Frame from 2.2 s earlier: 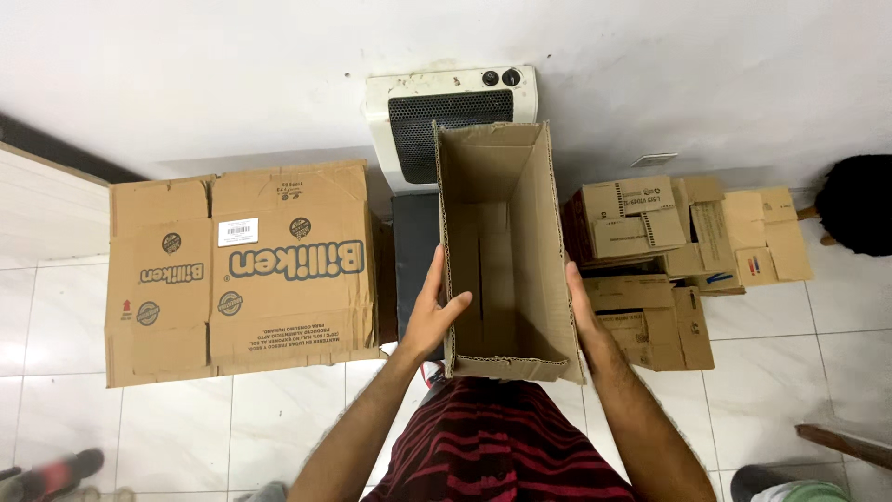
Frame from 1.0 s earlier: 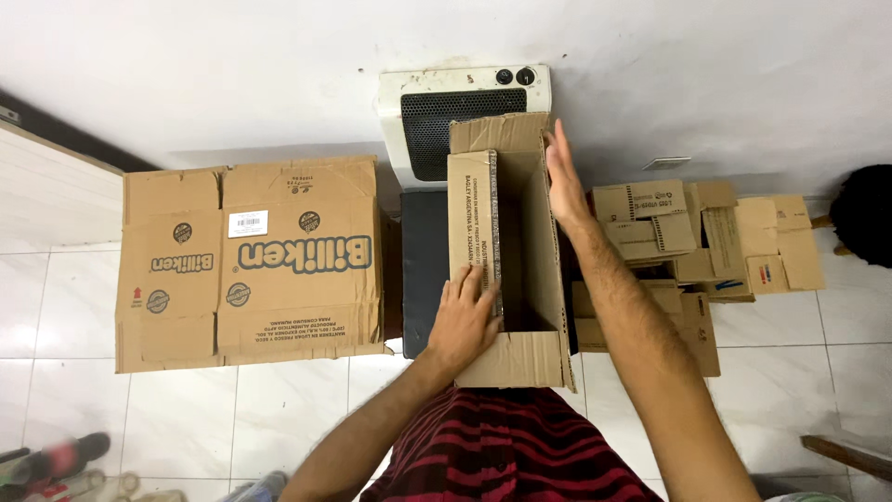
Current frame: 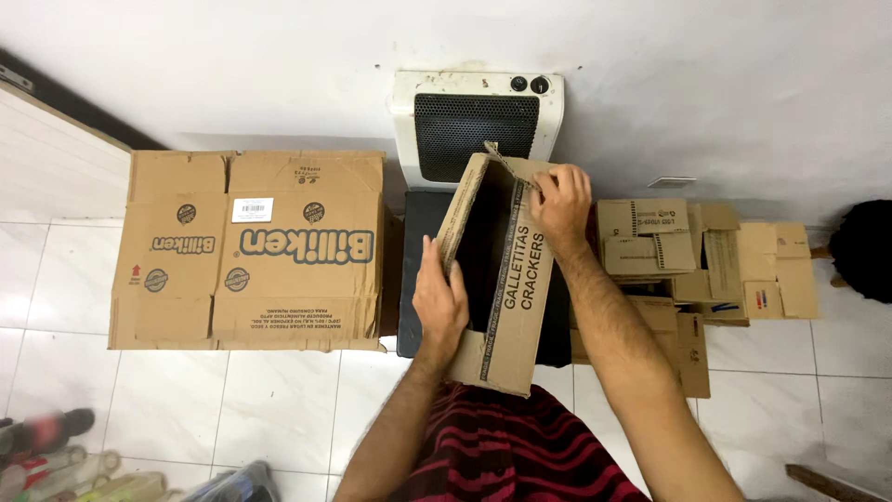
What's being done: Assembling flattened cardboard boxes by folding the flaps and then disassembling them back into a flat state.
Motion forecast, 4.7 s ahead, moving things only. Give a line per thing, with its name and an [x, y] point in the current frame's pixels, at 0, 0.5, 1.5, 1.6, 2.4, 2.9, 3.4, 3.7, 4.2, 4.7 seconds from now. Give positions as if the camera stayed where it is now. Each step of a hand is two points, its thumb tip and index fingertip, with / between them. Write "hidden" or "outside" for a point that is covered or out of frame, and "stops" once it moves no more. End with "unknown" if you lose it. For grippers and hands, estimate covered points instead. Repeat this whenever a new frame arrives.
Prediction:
Galletitas Crackers cardboard box: [499, 273] [502, 280] [568, 304] [607, 318] outside outside outside outside [787, 275] [811, 275]
left hand: [453, 264]/[433, 238] [502, 305]/[474, 263] [526, 410]/[511, 358] [561, 426]/[544, 369] outside/[886, 475] outside outside outside/[891, 305] [805, 336]/[766, 321] [824, 340]/[790, 328]
right hand: [536, 184]/[537, 180] [519, 230]/[542, 186] [564, 440]/[610, 385] [599, 461]/[648, 407] outside outside outside outside [820, 323]/[821, 311] [836, 328]/[841, 306]

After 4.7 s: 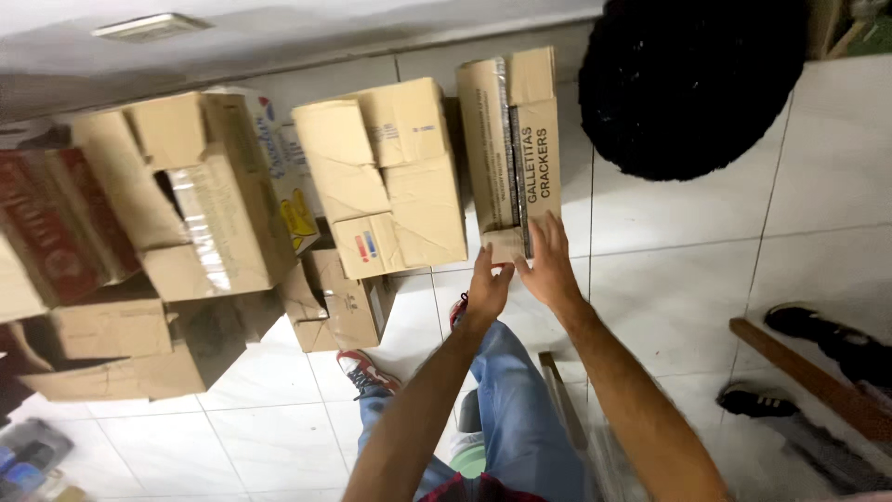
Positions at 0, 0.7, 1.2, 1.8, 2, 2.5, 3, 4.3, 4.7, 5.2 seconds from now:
Galletitas Crackers cardboard box: [510, 153] [526, 164] stops
left hand: [511, 264]/[485, 242] [238, 423]/[241, 379] outside outside outside outside outside outside outside outside
right hand: [515, 254]/[529, 215] [231, 415]/[210, 380] outside outside outside outside outside outside unknown

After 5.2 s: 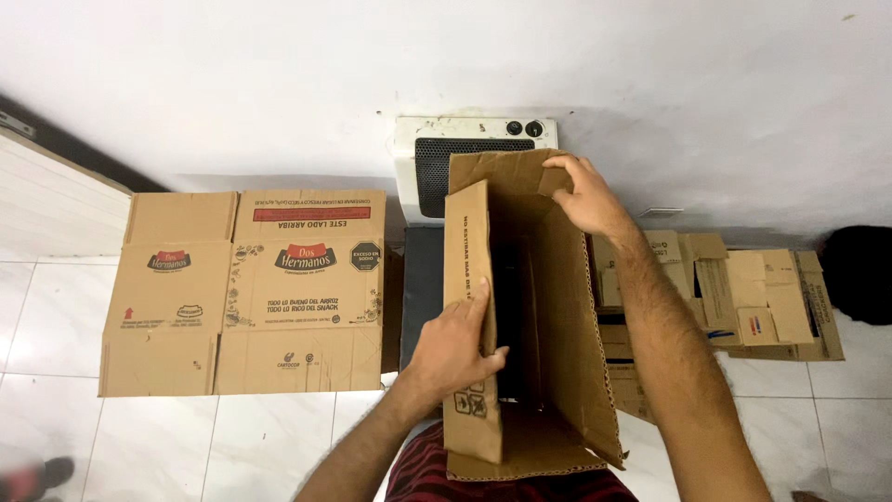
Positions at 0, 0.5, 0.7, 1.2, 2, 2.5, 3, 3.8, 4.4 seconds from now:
Billiken cardboard box: [523, 310] [527, 292] [519, 291] [509, 299] [492, 307] [483, 314] [491, 309] [488, 316] [500, 281]
left hand: [504, 352]/[484, 279] [518, 416]/[505, 408] [519, 365]/[519, 327] [507, 332]/[507, 309] [474, 278]/[481, 285] [438, 288]/[453, 297] [498, 297]/[503, 282] [467, 384]/[441, 338] [395, 336]/[423, 304]
right hand: [558, 194]/[544, 162] [555, 180]/[547, 155] [552, 173]/[550, 162] [507, 195]/[555, 173] [539, 215]/[531, 212] [539, 220]/[534, 220] [542, 229]/[535, 224] [555, 328]/[559, 289] [632, 286]/[594, 253]

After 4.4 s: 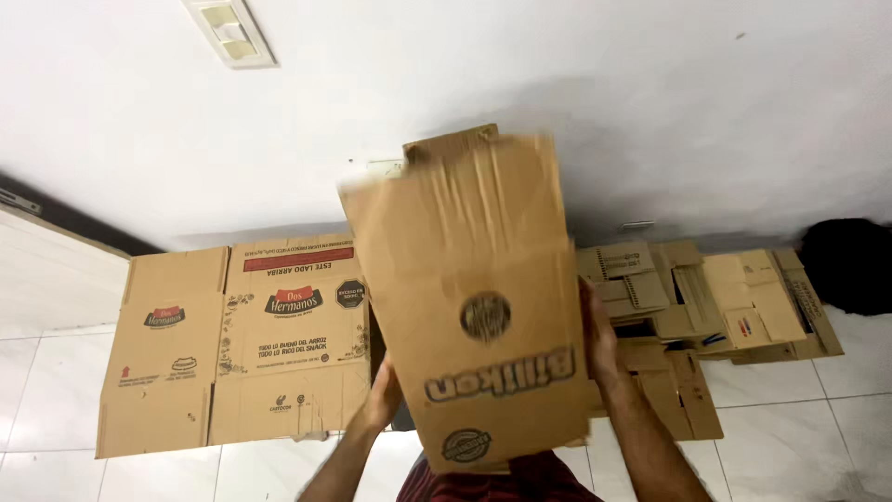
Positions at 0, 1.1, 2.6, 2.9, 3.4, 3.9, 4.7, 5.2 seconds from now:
Billiken cardboard box: [474, 300] [494, 312] [471, 319] [471, 318] [474, 317] [477, 316] [473, 328] [602, 380]
left hand: [383, 364]/[409, 332] [497, 430]/[461, 391] [430, 296]/[425, 281] [423, 296]/[417, 279] [417, 291]/[412, 278] [464, 349]/[444, 310] [442, 420]/[441, 399] [527, 477]/[511, 432]
right hand: [594, 292]/[561, 267] [540, 333]/[549, 300] [504, 251]/[509, 257] [506, 255]/[511, 263] [505, 265]/[506, 265] [510, 313]/[531, 277] [499, 429]/[524, 384] outside/[627, 474]

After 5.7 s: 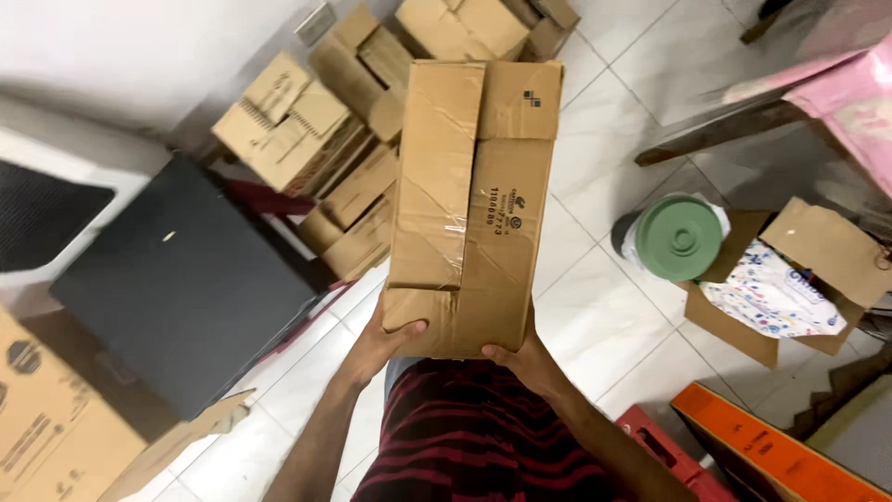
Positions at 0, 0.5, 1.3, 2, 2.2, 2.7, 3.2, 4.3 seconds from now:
Billiken cardboard box: [471, 209] [587, 93] [571, 84] [561, 105] [556, 106] [542, 109] stops
left hand: [451, 315]/[404, 272] [554, 156]/[517, 134] [544, 110]/[531, 97] [520, 139]/[492, 146] [518, 155]/[500, 162] [506, 156]/[487, 165] [511, 142]/[493, 145] [311, 344]/[311, 339]
right hand: [479, 338]/[506, 279] [568, 200]/[594, 186] [570, 131]/[567, 137] [621, 98]/[648, 84] [596, 95]/[606, 79] [583, 103]/[594, 77] [517, 144]/[507, 124] [326, 327]/[311, 316]

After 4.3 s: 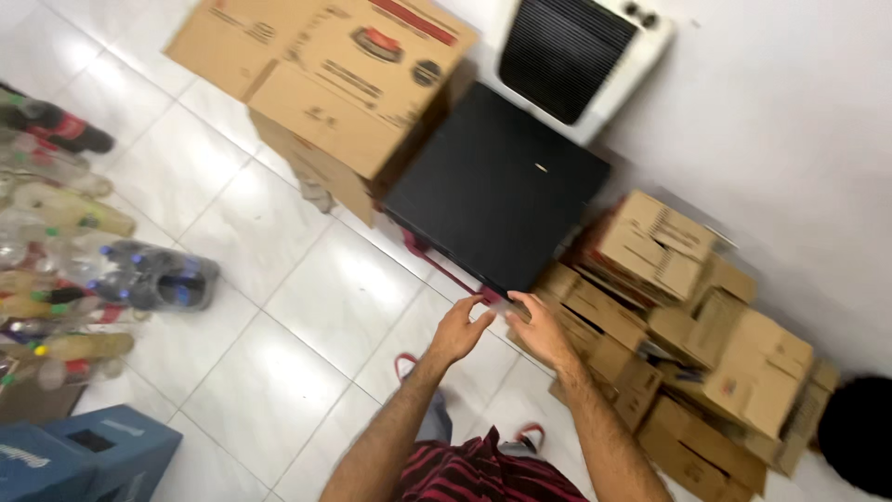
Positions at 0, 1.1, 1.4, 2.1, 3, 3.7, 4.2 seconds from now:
Dos Hermanos cardboard box: [328, 63] outside outside [303, 23] outside [460, 16] outside
left hand: [496, 310]/[484, 298] [330, 155]/[329, 171] [295, 125]/[292, 152] [287, 47]/[303, 26] [475, 101]/[464, 91] [462, 84]/[436, 99] outside
right hand: [508, 318]/[508, 296] [398, 94]/[424, 114] [400, 84]/[409, 88] [498, 204]/[504, 207] [508, 39]/[610, 24] [606, 124]/[653, 114] [666, 196]/[646, 186]

